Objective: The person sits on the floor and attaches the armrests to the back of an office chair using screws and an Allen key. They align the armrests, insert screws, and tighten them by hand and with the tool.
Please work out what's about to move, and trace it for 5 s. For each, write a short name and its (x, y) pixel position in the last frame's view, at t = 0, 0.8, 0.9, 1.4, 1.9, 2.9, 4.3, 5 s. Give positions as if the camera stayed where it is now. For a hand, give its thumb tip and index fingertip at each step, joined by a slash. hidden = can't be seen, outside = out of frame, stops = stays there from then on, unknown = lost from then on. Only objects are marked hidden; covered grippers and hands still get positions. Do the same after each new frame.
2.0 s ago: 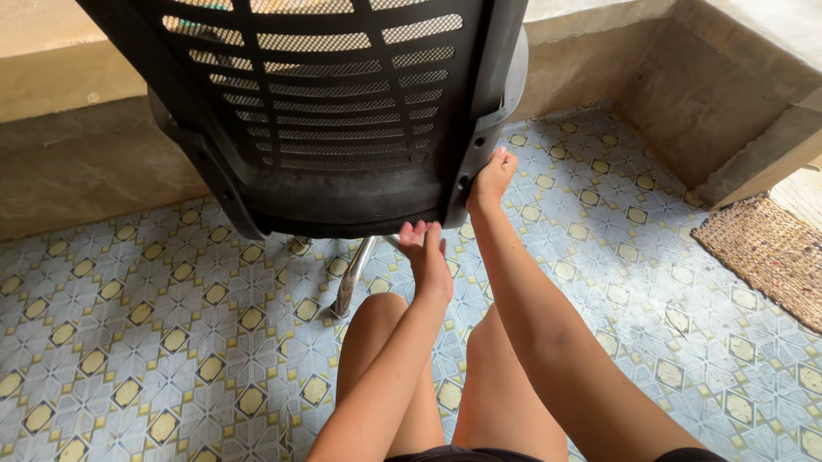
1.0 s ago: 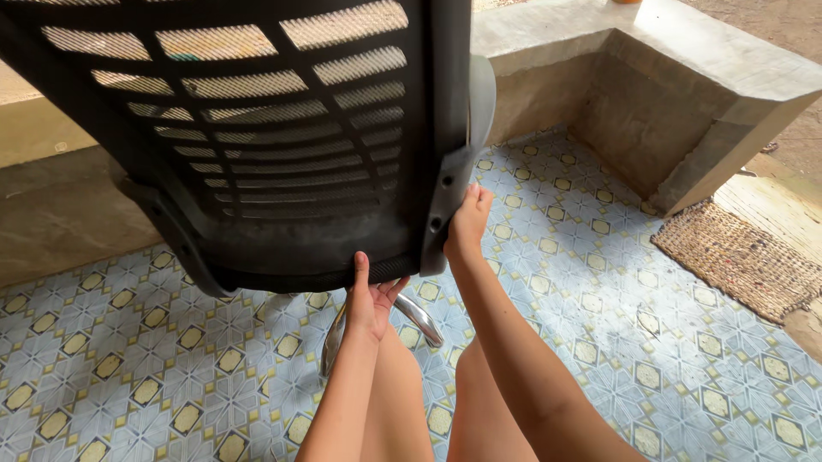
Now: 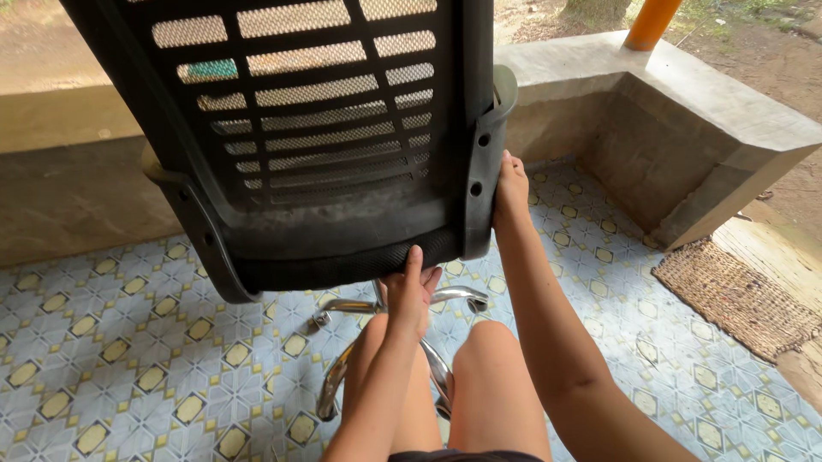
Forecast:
black mesh office chair: (327, 154) (349, 144) (353, 147) (358, 143) (362, 144) (353, 142) (362, 141) (345, 133)
black plastic armrest: (485, 159) (476, 167) (476, 175) (506, 146) (513, 157) (505, 151) (508, 149) (500, 162)
left hand: (414, 251)/(401, 249) (432, 264)/(420, 273) (456, 245)/(425, 225) (506, 185)/(473, 165) (515, 182)/(479, 156) (517, 173)/(471, 126) (523, 169)/(458, 135) (516, 138)/(514, 72)
right hand: (507, 153)/(497, 157) (515, 158)/(507, 158) (515, 160)/(505, 160) (517, 153)/(513, 154) (524, 151)/(512, 147) (516, 149)/(498, 143) (521, 150)/(503, 149) (529, 138)/(516, 139)

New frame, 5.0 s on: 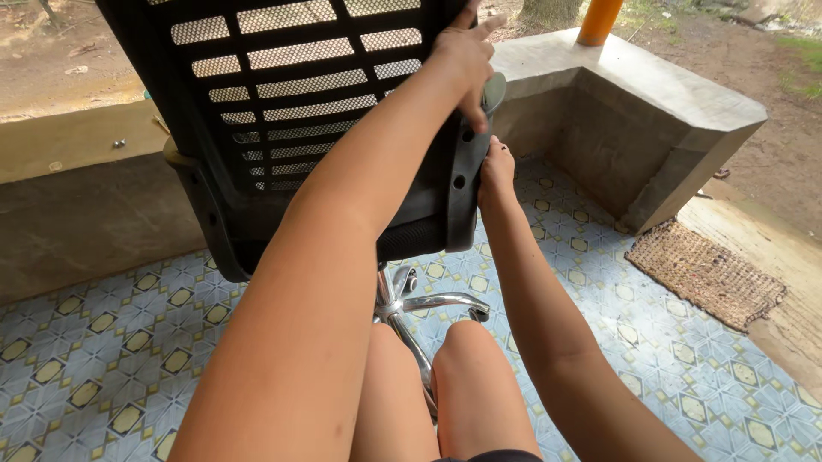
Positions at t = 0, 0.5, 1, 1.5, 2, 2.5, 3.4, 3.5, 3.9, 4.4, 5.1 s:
small metal screw: hidden hidden (496, 149) (479, 141) hidden hidden hidden hidden hidden (472, 144) (472, 144)
black Allen key: hidden hidden hidden hidden (496, 150) (502, 152) hidden hidden hidden hidden (510, 177)
right hand: (493, 136)/(481, 137) (499, 141)/(484, 143) (508, 152)/(504, 150) (481, 150)/(485, 144) (470, 151)/(479, 142) (475, 151)/(483, 144) (472, 141)/(498, 143) (474, 141)/(490, 148) (475, 143)/(469, 146) (475, 148)/(469, 148) (519, 161)/(500, 162)

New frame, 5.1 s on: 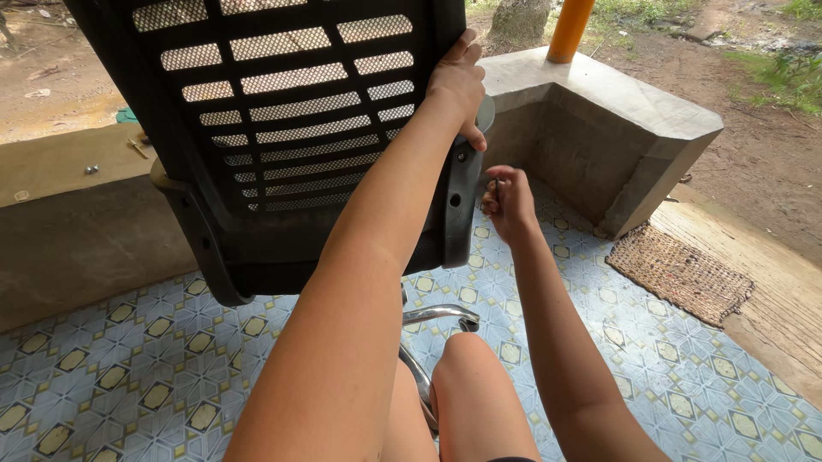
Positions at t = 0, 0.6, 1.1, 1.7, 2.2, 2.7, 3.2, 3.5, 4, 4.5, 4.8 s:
black Allen key: (497, 187) (480, 166) (481, 160) (481, 155) (469, 167) (475, 161) (478, 157) (475, 153) (472, 154) (470, 155) (470, 165)
left hand: (479, 154)/(449, 95) (481, 154)/(452, 96) (483, 155)/(449, 99) (483, 153)/(451, 95) (482, 154)/(451, 97) (481, 155)/(454, 95) (479, 158)/(446, 98) (478, 154)/(448, 99) (469, 99)/(456, 96) (465, 123)/(454, 99) (474, 152)/(451, 95)
right hand: (505, 171)/(487, 173) (500, 162)/(490, 161) (497, 155)/(488, 153) (495, 151)/(488, 146) (474, 181)/(477, 176) (489, 160)/(493, 158) (488, 145)/(491, 149) (485, 140)/(488, 142) (480, 137)/(478, 140) (477, 142)/(477, 142) (486, 166)/(485, 167)

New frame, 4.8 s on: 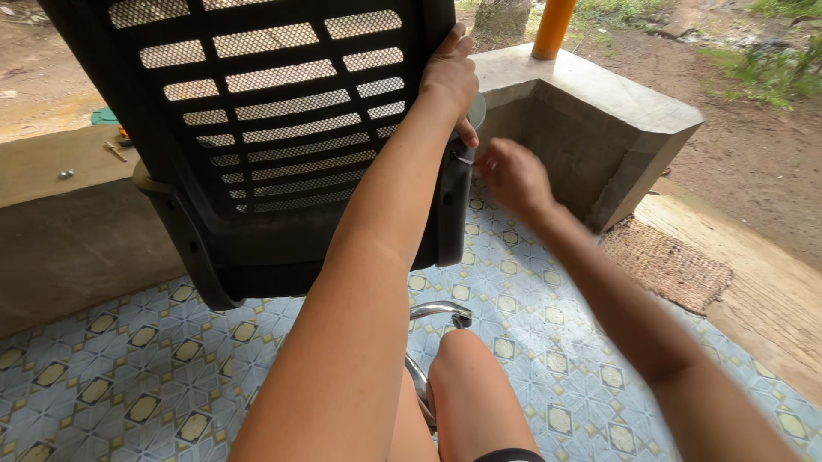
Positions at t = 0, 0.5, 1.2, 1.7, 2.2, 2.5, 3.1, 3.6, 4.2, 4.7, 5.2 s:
left hand: (466, 149)/(443, 92) (470, 151)/(443, 93) (466, 145)/(447, 88) (471, 152)/(445, 91) (461, 114)/(455, 93) (461, 89)/(456, 91) (469, 146)/(451, 90) (471, 149)/(443, 96) (476, 152)/(448, 98) stops
right hand: (480, 162)/(479, 163) (480, 169)/(483, 163) (483, 146)/(490, 146) (492, 171)/(488, 166) (475, 141)/(478, 138) (475, 135)/(468, 137) (483, 152)/(486, 148) (499, 167)/(493, 169) (469, 153)/(450, 155) stops

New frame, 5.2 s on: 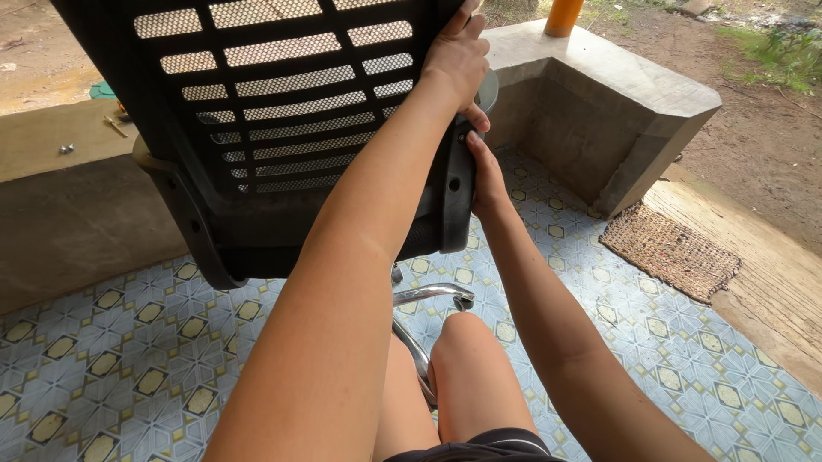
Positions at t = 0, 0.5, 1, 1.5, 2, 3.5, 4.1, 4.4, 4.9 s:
left hand: (481, 134)/(453, 65) (483, 135)/(453, 78) (488, 135)/(453, 77) (489, 127)/(460, 74) (489, 131)/(456, 79) (485, 131)/(458, 81) (487, 131)/(450, 88) stops
right hand: (473, 135)/(453, 134) (474, 134)/(455, 133) (518, 144)/(506, 145) (482, 120)/(478, 118) (497, 130)/(492, 130) (474, 120)/(486, 119) stops

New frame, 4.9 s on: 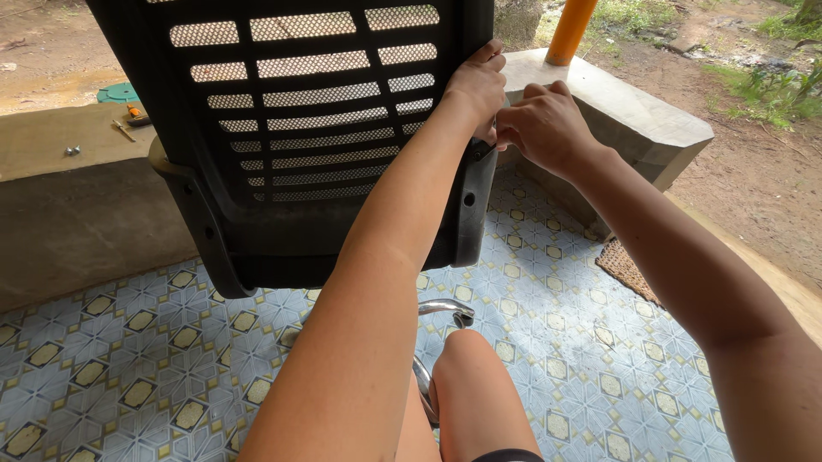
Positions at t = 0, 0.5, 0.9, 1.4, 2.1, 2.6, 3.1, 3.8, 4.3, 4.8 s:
left hand: (494, 147)/(469, 110) (496, 155)/(461, 101) (497, 153)/(468, 99) (496, 149)/(466, 96) (495, 152)/(465, 94) (491, 149)/(467, 104) (498, 150)/(469, 106) (493, 147)/(468, 104) (494, 152)/(467, 96) (494, 152)/(465, 94)
right hand: (491, 140)/(503, 139) (492, 140)/(505, 138) (508, 146)/(506, 156) (492, 174)/(492, 178) (501, 147)/(507, 147) (492, 145)/(498, 138) (490, 142)/(497, 137) (490, 136)/(499, 135) (496, 149)/(506, 150) (485, 180)/(489, 183)

